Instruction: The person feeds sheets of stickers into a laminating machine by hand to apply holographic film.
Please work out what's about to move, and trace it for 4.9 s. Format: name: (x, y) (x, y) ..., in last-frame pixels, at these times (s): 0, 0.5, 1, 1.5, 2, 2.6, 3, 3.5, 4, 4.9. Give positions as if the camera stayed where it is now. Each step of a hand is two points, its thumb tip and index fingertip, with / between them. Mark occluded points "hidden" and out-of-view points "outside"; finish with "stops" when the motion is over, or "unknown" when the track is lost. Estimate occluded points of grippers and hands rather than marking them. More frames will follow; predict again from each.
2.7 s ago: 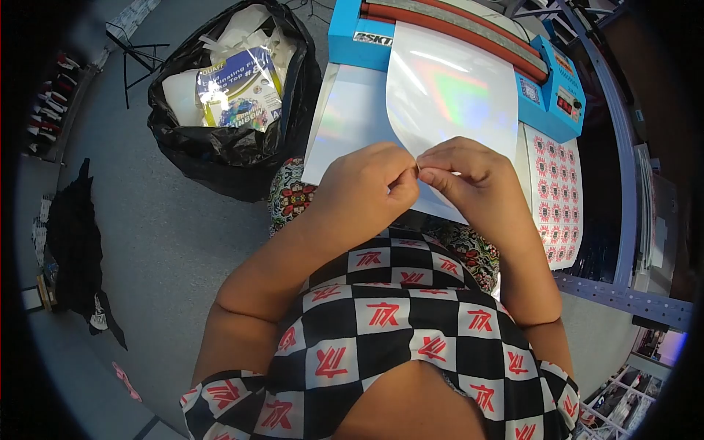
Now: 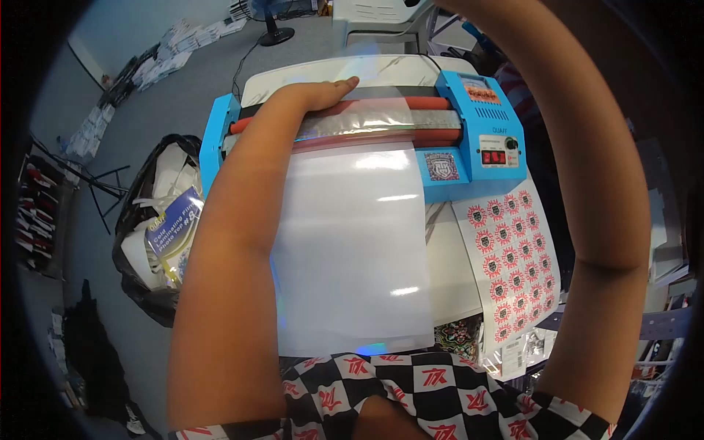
holographic laminating film with white backing: (352, 209) (365, 210) (335, 128) stops
sheet of red and black stickers: (509, 264) (509, 264) (510, 265) (550, 332) (354, 278) (350, 266) (352, 260) (351, 257) (356, 252) (354, 246)
left hand: (356, 83)/(343, 85) (362, 75)/(338, 72) (401, 68)/(389, 33) (194, 287)/(180, 146) (316, 239)/(310, 207) (308, 216)/(299, 183) (310, 212)/(300, 180) (311, 206)/(301, 178) (303, 189)/(301, 179) (305, 187)/(301, 165)
right hand: outside (540, 199)/(550, 183) (547, 215)/(552, 209) (633, 261)/(646, 237) (419, 199)/(411, 177) (411, 184)/(404, 164) (411, 179)/(405, 159) (410, 177)/(404, 156) (484, 174)/(501, 153) (473, 186)/(504, 157)

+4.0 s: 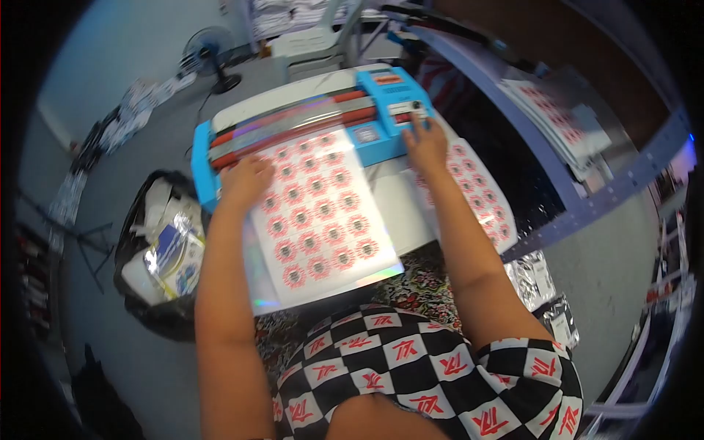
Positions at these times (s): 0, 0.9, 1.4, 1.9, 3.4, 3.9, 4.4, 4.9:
sheet of red and black stickers: (317, 209) (312, 210) (313, 209) (304, 197) stops
right hand: (401, 132)/(410, 114) (395, 143)/(413, 116) stops

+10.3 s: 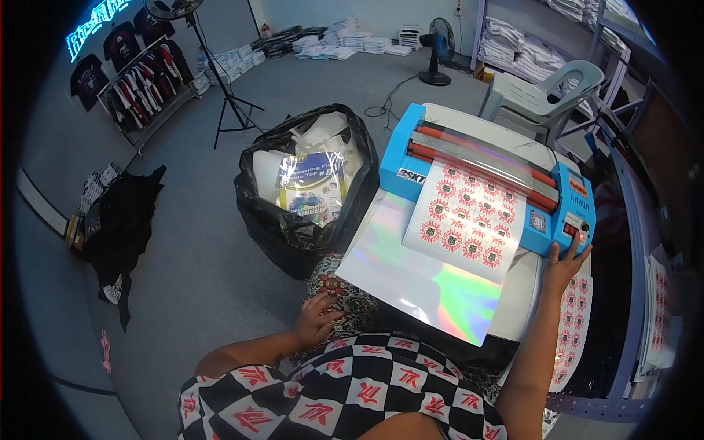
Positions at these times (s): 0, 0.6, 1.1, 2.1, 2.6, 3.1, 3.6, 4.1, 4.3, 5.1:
holographic laminating film with white backing: (482, 162) (482, 162) (482, 162) (482, 162) (482, 162) (482, 162) (482, 162) (499, 167) stops
left hand: (331, 326)/(342, 315) (330, 323)/(342, 314) (331, 323)/(339, 313) (329, 323)/(338, 313) (329, 323)/(340, 313) (331, 316)/(337, 307) (463, 160)/(470, 144) (515, 153)/(506, 133) (513, 155)/(505, 137) (513, 161)/(502, 144)

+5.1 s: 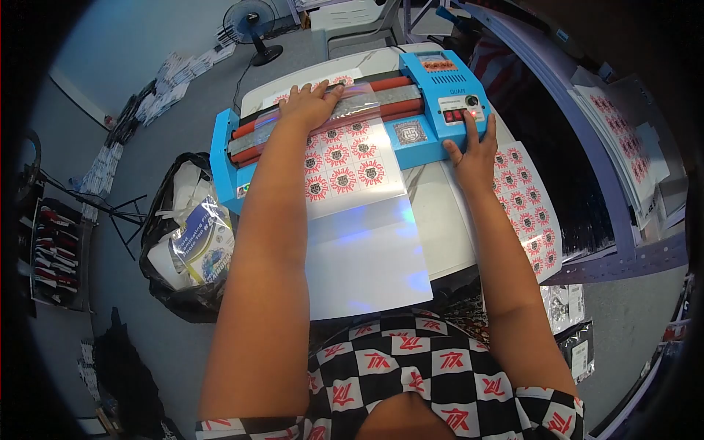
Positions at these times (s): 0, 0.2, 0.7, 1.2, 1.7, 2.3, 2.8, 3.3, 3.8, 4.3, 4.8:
left hand: (342, 91)/(325, 82) (342, 92)/(325, 83) (341, 94)/(324, 82) (341, 95)/(324, 86) (342, 98)/(325, 88) (344, 101)/(326, 89) (344, 104)/(326, 90) (345, 107)/(326, 90) (344, 109)/(326, 92) (346, 112)/(328, 93) (346, 115)/(329, 95)

